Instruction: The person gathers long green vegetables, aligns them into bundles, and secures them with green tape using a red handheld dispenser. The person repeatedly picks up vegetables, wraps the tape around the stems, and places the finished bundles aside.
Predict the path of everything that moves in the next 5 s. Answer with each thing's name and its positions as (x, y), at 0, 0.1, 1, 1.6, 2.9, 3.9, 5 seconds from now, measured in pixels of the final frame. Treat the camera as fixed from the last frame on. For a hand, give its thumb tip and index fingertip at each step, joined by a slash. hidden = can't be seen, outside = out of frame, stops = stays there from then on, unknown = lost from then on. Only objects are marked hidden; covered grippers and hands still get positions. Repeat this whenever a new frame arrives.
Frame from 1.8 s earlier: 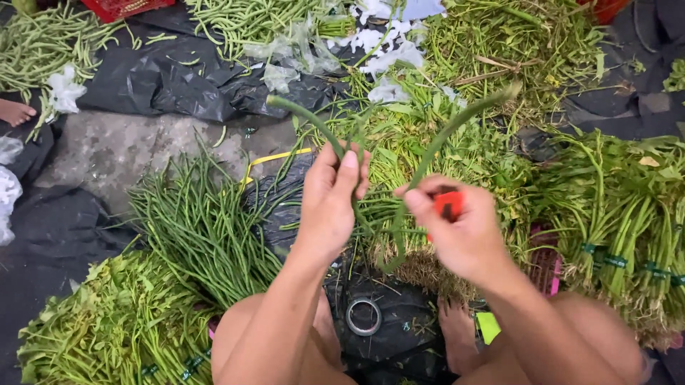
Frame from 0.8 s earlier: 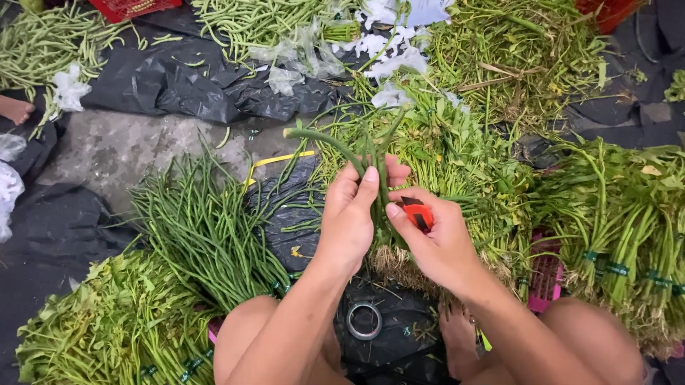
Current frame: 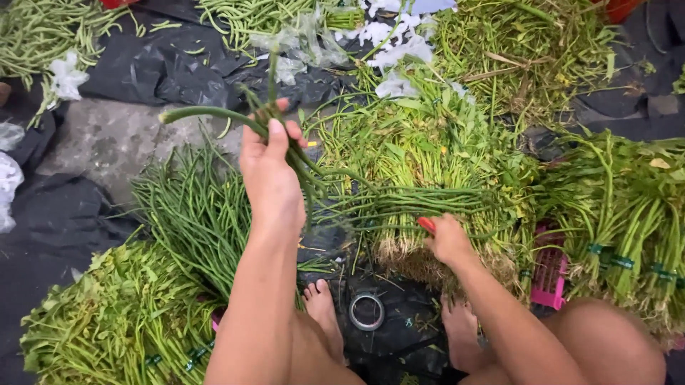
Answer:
bunch of long green beans: (268, 120) (248, 119) (14, 166) (329, 158) (426, 195) (432, 195) (132, 158)
red utility knife: (427, 225) (426, 228) (507, 182) (471, 209) (492, 192) (480, 197) (368, 274)
single long green bean: hidden hidden (495, 156) (432, 194) (459, 171) hidden hidden
left hand: (273, 119)/(283, 104) (251, 115)/(260, 99) (35, 164)/(32, 145) (336, 160)/(352, 148) (427, 196)/(448, 199) (426, 200)/(449, 222) (150, 124)/(137, 130)
right hand: (425, 239)/(430, 229) (429, 242)/(432, 235) (463, 175)/(467, 168) (429, 208)/(430, 199) (446, 193)/(447, 189) (433, 205)/(424, 197) (370, 290)/(373, 283)

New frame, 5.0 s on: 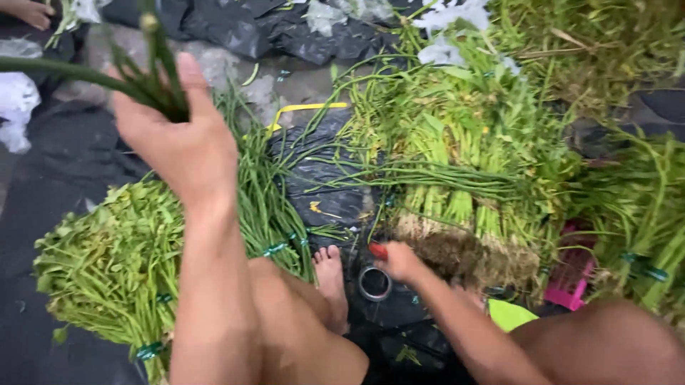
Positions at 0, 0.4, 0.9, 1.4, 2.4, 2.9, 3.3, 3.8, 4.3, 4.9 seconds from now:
bunch of long green beans: (163, 98) (244, 83) (336, 115) (386, 131) (411, 148) (390, 133) (392, 130) (386, 128) (392, 136) (399, 142)
red utility knife: (379, 251) (414, 281) (435, 221) (484, 170) (540, 193) (528, 181) (543, 179) (540, 184) (559, 168) (567, 201)
green tape roll: (375, 282) (375, 282) (381, 253) (437, 182) (475, 183) (462, 167) (467, 187) (496, 146) (496, 141) (498, 165)
left hand: (185, 61)/(170, 66) (274, 77)/(266, 83) (359, 117)/(360, 108) (417, 130)/(403, 131) (448, 191)/(441, 167) (433, 168)/(424, 144) (445, 149)/(428, 140) (433, 128)/(425, 117) (437, 139)/(434, 120) (437, 151)/(447, 133)
right hand: (380, 267)/(383, 261) (385, 278)/(383, 263) (386, 239)/(390, 232) (462, 169)/(455, 145) (502, 186)/(485, 173) (512, 184)/(507, 189) (499, 174)/(489, 145) (524, 147)/(507, 129) (518, 155)/(525, 130) (509, 182)/(530, 160)

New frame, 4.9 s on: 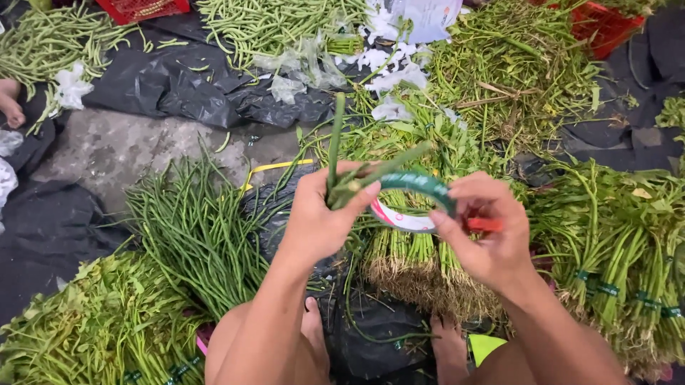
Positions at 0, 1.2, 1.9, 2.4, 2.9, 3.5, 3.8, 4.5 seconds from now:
bunch of long green beans: (342, 188) (342, 190) (345, 174) (354, 178) (348, 181) (355, 183) (358, 184) (360, 180)
red utility knife: (483, 225) (481, 238) (450, 219) (442, 236) (450, 254) (457, 263) (457, 259) (464, 243)
green tape roll: (412, 201) (414, 216) (393, 188) (403, 197) (407, 199) (412, 204) stops
left hand: (374, 193)/(381, 177) (380, 192)/(378, 195) (366, 175)/(361, 168) (383, 174)/(369, 165) (384, 174)/(371, 174) (389, 178)/(377, 177) stops
right hand: (439, 213)/(447, 194) (446, 215)/(465, 206) (422, 215)/(420, 188) (419, 212)/(427, 196) (416, 224)/(429, 214) (413, 228)/(430, 227) (416, 225)/(431, 224) (422, 215)/(439, 212)

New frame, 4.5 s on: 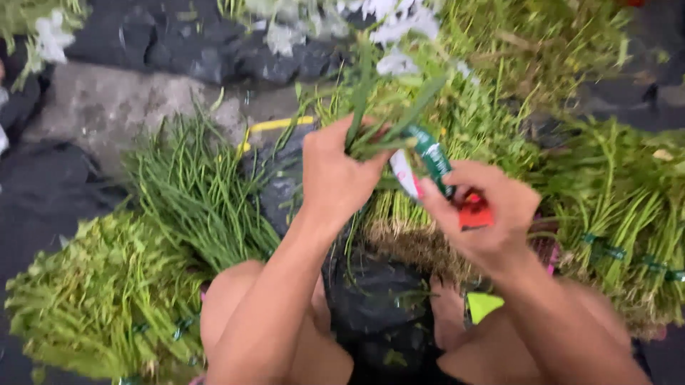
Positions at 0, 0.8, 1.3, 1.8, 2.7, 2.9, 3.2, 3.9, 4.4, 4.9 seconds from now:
bunch of long green beans: (362, 141) (363, 143) (363, 144) (350, 140) (357, 152) (357, 155) (359, 157) (356, 160) (357, 159) (369, 162)
red utility knife: (474, 212) (476, 208) (476, 204) (466, 203) (456, 198) (457, 198) (452, 200) (464, 206) (448, 203) (467, 208)
green tape roll: (422, 166) (419, 158) (420, 157) (397, 159) (401, 171) (403, 172) (405, 174) (398, 186) (401, 178) (417, 182)
left hand: (394, 140)/(382, 139) (379, 147)/(380, 123) (379, 144)/(381, 109) (367, 145)/(368, 114) (362, 162)/(363, 138) (367, 149)/(367, 136) (369, 149)/(367, 137) (368, 158)/(366, 147) (366, 160)/(365, 144) (371, 168)/(379, 148)
right hand: (429, 181)/(448, 177) (428, 177)/(465, 161) (429, 174)/(455, 178) (430, 177)/(430, 166) (420, 187)/(433, 166) (427, 183)/(434, 172) (424, 180)/(433, 174) (438, 178)/(428, 183) (414, 185)/(431, 167) (437, 180)/(444, 185)

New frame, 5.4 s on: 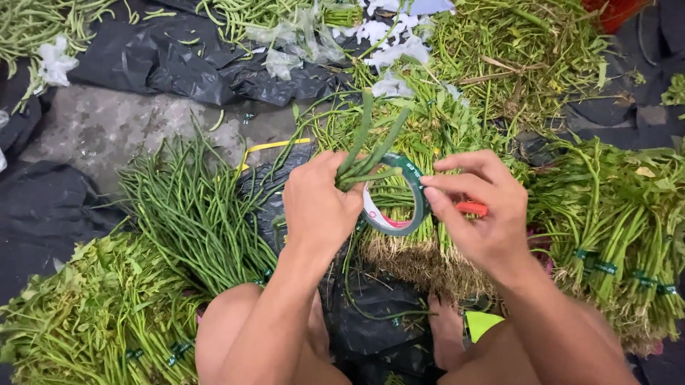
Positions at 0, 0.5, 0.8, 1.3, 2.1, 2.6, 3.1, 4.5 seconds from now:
bunch of long green beans: (349, 174) (350, 176) (347, 180) (353, 176) (357, 180) (358, 169) (358, 171) (409, 204)
red utility knife: (471, 209) (447, 214) (442, 219) (428, 240) (460, 215) (496, 276) (534, 281) (478, 213)
green tape roll: (393, 195) (389, 201) (385, 205) (379, 206) (391, 208) (388, 192) (407, 202) (439, 220)
left hand: (356, 179)/(360, 163) (356, 182)/(353, 168) (352, 182)/(350, 170) (352, 189)/(346, 170) (361, 194)/(355, 177) (360, 184)/(344, 179) (375, 183)/(353, 186) (414, 211)/(402, 202)
right hand: (433, 186)/(423, 182) (431, 190)/(418, 187) (432, 196)/(420, 189) (424, 202)/(418, 197) (439, 194)/(426, 191) (454, 233)/(450, 232) (474, 249)/(493, 232) (432, 223)/(435, 214)

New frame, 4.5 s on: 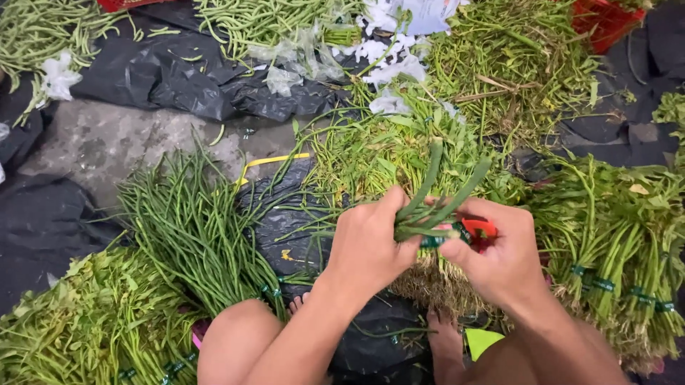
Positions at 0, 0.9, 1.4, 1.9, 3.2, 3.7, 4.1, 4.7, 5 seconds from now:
bunch of long green beans: (411, 219) (432, 218) (379, 183) (401, 198) (430, 222) (407, 209) (400, 205) (397, 200) (395, 203)
red utility knife: (478, 229) (532, 199) (475, 233) (448, 276) (487, 244) (432, 251) (430, 246) (448, 247) (444, 245)
green tape roll: (441, 235) (459, 235) (430, 226) (381, 264) (421, 265) (404, 236) (407, 249) stops
left hand: (416, 226)/(404, 218) (437, 246)/(426, 223) (370, 186)/(376, 199) (385, 201)/(393, 207) (414, 233)/(409, 236) (390, 221)/(390, 228) (385, 213)/(376, 184) (382, 206)/(386, 184) (378, 202)/(380, 219)
right hand: (435, 238)/(436, 229) (474, 186)/(476, 198) (437, 249)/(464, 219) (423, 271)/(421, 255) (449, 211)/(466, 200) (415, 252)/(436, 217) (412, 257)/(425, 219) (419, 250)/(420, 216) (418, 247)/(416, 211)

